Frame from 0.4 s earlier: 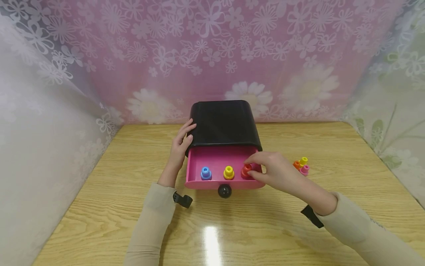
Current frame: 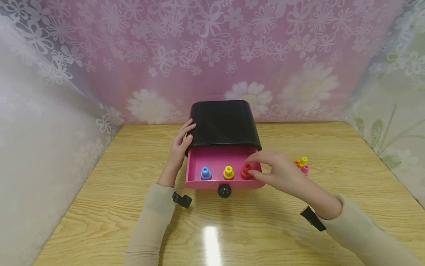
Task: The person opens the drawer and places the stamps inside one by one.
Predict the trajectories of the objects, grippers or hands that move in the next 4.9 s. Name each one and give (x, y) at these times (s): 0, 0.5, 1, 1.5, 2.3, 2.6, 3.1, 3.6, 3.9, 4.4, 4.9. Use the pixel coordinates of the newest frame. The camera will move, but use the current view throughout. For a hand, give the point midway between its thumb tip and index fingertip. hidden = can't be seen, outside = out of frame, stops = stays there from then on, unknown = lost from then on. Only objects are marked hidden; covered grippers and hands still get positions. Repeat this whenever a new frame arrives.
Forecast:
pink drawer with black knob: (224, 171) (224, 171) (224, 171) (224, 171) (224, 171) (224, 168) (223, 165) (223, 161) (223, 160) (223, 156) (223, 154)
right hand: (252, 170) (251, 187) (239, 207) (232, 199) (230, 192) (229, 187) (228, 178) (228, 172) (228, 169) (228, 164) (228, 162)

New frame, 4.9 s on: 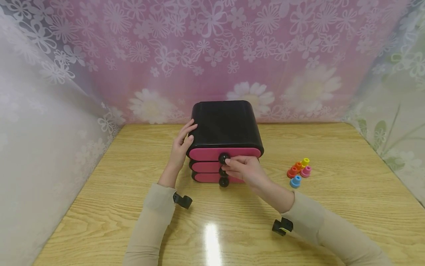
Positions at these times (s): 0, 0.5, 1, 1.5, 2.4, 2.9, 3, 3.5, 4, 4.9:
pink drawer with black knob: (222, 167) (222, 167) (222, 167) (222, 167) (224, 167) (224, 172) (224, 172) (224, 175) (225, 180) (225, 181)
right hand: (229, 162) (230, 162) (233, 168) (233, 175) (229, 174) (229, 181) (229, 182) (229, 191) (230, 201) (233, 208)

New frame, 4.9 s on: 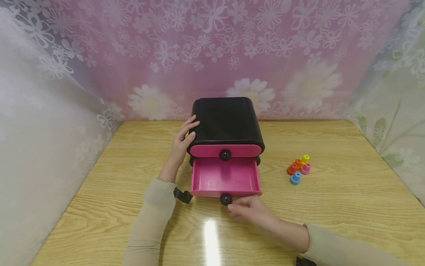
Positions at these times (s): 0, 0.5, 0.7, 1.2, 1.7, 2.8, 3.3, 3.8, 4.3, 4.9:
blue stamp: (296, 178) (296, 178) (296, 178) (296, 178) (296, 178) (293, 176) (280, 174) (266, 175) (255, 174) (239, 175)
right hand: (234, 205) (259, 202) (270, 199) (293, 182) (301, 171) (297, 172) (285, 171) (270, 172) (259, 172) (243, 174)

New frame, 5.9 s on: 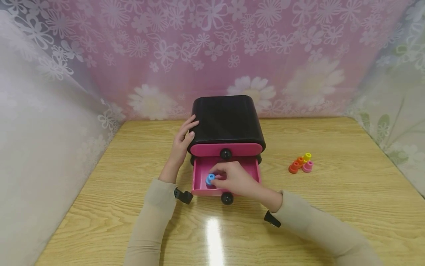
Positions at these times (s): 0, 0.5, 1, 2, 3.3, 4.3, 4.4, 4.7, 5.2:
right hand: (214, 180) (211, 181) (211, 181) (251, 171) (313, 157) (313, 163) stops

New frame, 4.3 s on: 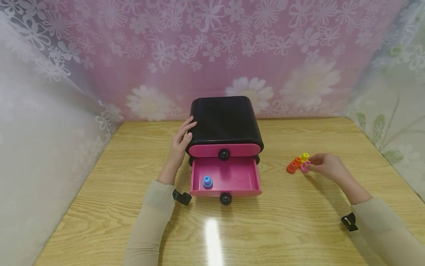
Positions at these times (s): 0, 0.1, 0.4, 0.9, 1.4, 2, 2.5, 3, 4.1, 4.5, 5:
pink stamp: (305, 167) (305, 167) (305, 167) (304, 167) (307, 167) (294, 167) (267, 171) (244, 174) (235, 179) stops
right hand: (310, 163) (310, 164) (309, 164) (310, 164) (312, 164) (299, 166) (272, 169) (247, 174) (237, 180) stops

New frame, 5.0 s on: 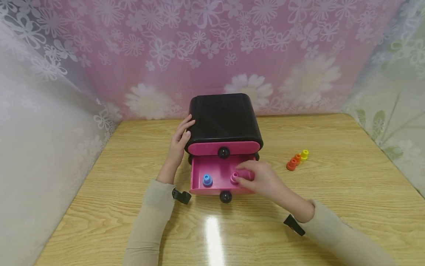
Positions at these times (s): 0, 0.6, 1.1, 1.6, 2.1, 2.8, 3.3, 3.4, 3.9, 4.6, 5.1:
pink drawer with black knob: (224, 175) (224, 175) (224, 175) (225, 175) (225, 174) (225, 170) (224, 166) (224, 165) (224, 162) stops
right hand: (239, 176) (237, 208) (236, 206) (232, 200) (230, 197) (230, 183) (228, 173) (228, 172) (229, 168) (233, 179) (230, 180)

